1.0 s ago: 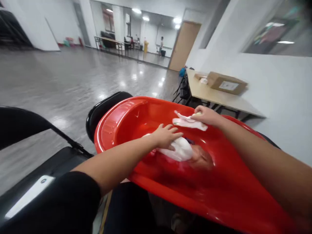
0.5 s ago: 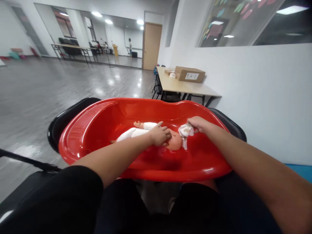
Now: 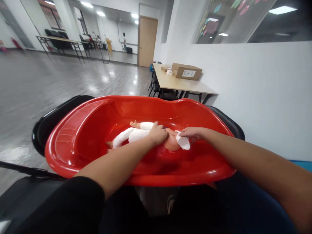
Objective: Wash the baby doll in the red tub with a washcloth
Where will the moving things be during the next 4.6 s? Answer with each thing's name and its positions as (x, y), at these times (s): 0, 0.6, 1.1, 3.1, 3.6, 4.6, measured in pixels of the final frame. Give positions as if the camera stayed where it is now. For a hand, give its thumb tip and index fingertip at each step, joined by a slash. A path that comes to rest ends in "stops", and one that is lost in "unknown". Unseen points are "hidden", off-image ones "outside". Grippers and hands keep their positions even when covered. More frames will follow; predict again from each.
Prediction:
white patterned washcloth: (183, 140) (180, 157) (184, 137) (181, 138) (182, 135) (165, 147)
left hand: (164, 137)/(163, 138) (162, 137)/(162, 139) (163, 138)/(162, 139) (160, 141)/(162, 138) (150, 141)/(158, 123) (150, 138)/(152, 121)
right hand: (179, 138)/(179, 139) (182, 150)/(183, 150) (184, 126)/(183, 132) (179, 136)/(178, 137) (176, 128)/(174, 127) (168, 141)/(167, 143)

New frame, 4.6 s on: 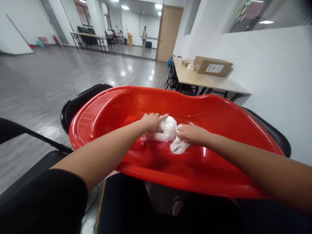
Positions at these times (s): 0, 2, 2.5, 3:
baby doll with white body: (164, 129) (156, 126) (162, 124) (159, 127)
white patterned washcloth: (179, 144) (160, 132) (149, 142) (168, 142)
left hand: (164, 133)/(168, 115) (152, 117)/(153, 119) (154, 125)/(154, 121) (155, 121)/(155, 117)
right hand: (183, 138)/(182, 141) (160, 132)/(159, 133) (142, 139)/(140, 139) (172, 139)/(171, 140)

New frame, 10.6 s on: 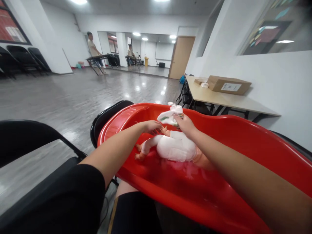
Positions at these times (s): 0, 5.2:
white patterned washcloth: (170, 115) (155, 131)
left hand: (164, 130)/(164, 130) (158, 130)/(157, 124)
right hand: (173, 115)/(173, 117) (192, 161)/(195, 161)

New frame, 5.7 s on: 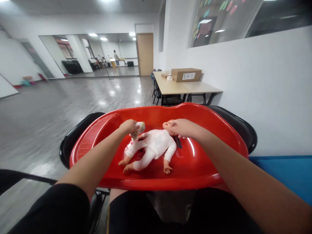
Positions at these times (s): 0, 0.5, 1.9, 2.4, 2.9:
baby doll with white body: (156, 143) (157, 138) hidden hidden (159, 138)
white patterned washcloth: (137, 132) (178, 153) (183, 160) (184, 157) (204, 141)
left hand: (138, 126)/(137, 130) (174, 149)/(179, 150) unknown
right hand: (167, 132)/(170, 131) (186, 151)/(183, 144) (189, 158)/(194, 160) (193, 156)/(195, 157) (218, 138)/(221, 134)

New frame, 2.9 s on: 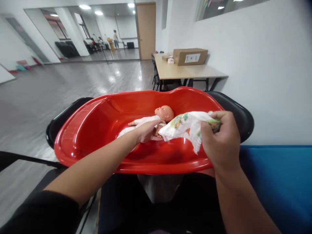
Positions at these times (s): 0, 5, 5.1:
baby doll with white body: (146, 125) (147, 137) (149, 135)
white patterned washcloth: (188, 127) (131, 122) (137, 115)
left hand: (164, 123)/(167, 125) (131, 107)/(138, 117) (138, 120)/(136, 122)
right hand: (202, 124)/(206, 121) (131, 120)/(128, 115) (135, 110)/(137, 109)

